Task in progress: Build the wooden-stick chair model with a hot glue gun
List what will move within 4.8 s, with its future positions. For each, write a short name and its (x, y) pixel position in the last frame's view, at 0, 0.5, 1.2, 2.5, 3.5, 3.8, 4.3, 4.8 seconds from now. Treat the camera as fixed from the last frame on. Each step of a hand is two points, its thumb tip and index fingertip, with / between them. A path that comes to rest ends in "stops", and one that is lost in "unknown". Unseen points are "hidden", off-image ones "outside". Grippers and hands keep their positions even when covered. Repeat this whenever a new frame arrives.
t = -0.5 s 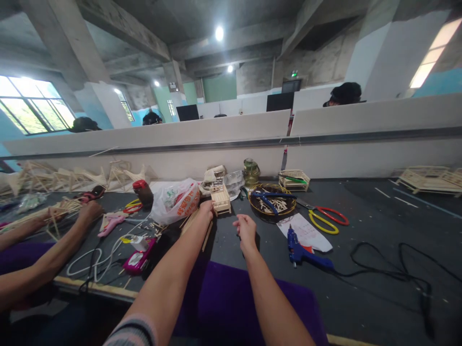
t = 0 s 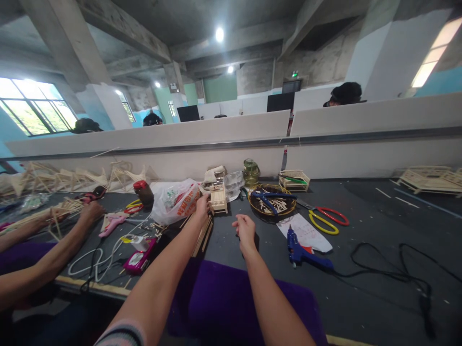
wooden-stick chair model: (218, 199) (217, 199) (227, 201) (226, 205) (226, 207) stops
left hand: (210, 193)/(211, 195) (210, 194)/(211, 199) (225, 207)/(225, 206) (221, 220)/(215, 209) (222, 221)/(215, 209) (222, 218)/(215, 208) (221, 219)/(216, 208) (217, 222)/(218, 212)
right hand: (238, 217)/(236, 217) (237, 217)/(236, 218) (244, 217)/(244, 215) (242, 219)/(251, 209) (244, 222)/(252, 211) (245, 220)/(253, 210) (245, 220)/(253, 210) (248, 223)/(254, 213)

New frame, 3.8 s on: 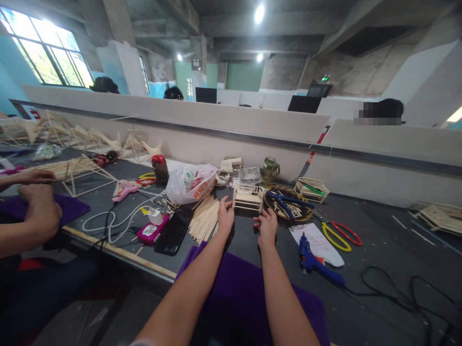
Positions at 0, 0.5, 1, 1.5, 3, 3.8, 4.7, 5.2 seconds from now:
left hand: (236, 209)/(229, 197) (234, 209)/(230, 197) (228, 211)/(231, 202) (230, 209)/(231, 201) (229, 207)/(230, 198) (227, 205)/(231, 202) (227, 202)/(230, 202) (230, 201)/(232, 203)

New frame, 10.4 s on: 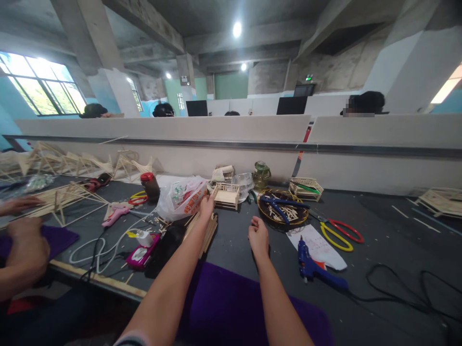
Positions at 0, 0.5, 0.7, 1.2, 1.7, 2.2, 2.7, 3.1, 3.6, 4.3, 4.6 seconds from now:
small bunch of wooden sticks: hidden hidden hidden hidden hidden hidden hidden (210, 232) (211, 226) (212, 211) (235, 218)
right hand: (252, 228)/(252, 217) (251, 229)/(248, 219) (249, 231)/(244, 221) (248, 232)/(243, 223) (247, 234)/(242, 226) (247, 234)/(241, 226) (246, 235)/(240, 227) (245, 234)/(239, 228) (244, 234)/(237, 230) (222, 241)/(214, 236) (227, 230)/(223, 223)

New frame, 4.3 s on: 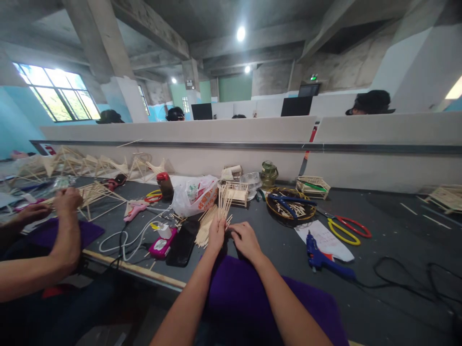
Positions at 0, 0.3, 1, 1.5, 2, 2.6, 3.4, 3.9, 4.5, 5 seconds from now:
small bunch of wooden sticks: (224, 207) (246, 212) (256, 217) (263, 218) (261, 219) (253, 217) (241, 212) (239, 210) (239, 217) (245, 214)
left hand: (224, 218)/(227, 224) (238, 226)/(241, 228) (243, 236)/(245, 234) (221, 234)/(227, 227) (220, 228)/(222, 224) (222, 224)/(226, 221) (224, 223)/(229, 218) (228, 217)/(230, 215) (227, 224)/(228, 217) (216, 215)/(218, 210)
right hand: (234, 233)/(227, 229) (239, 223)/(235, 217) (255, 215)/(253, 216) (259, 214)/(260, 213) (258, 215)/(255, 218) (248, 218)/(244, 223) (236, 213)/(231, 219) (237, 210)/(230, 213) (233, 218)/(229, 222) (237, 213)/(234, 219)

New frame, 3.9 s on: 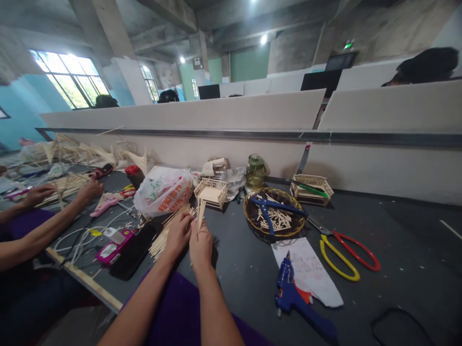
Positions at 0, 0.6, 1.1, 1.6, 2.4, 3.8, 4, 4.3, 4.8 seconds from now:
small bunch of wooden sticks: (200, 219) (196, 230) (202, 227) (198, 222) (206, 231) (219, 222) (222, 223) (215, 220) (177, 207)
left hand: (192, 224)/(196, 221) (191, 232)/(195, 222) (178, 222)/(183, 215) (177, 220)/(180, 215) (180, 220)/(183, 221) (210, 224)/(213, 223) (215, 229)/(217, 227) (209, 225)/(212, 230) (180, 209)/(188, 212)
right hand: (194, 221)/(191, 221) (187, 232)/(185, 233) (190, 226)/(192, 231) (188, 228)/(193, 232) (197, 228)/(200, 231) (209, 214)/(212, 213) (208, 217)/(213, 213) (206, 218)/(212, 211) (193, 245)/(187, 241)

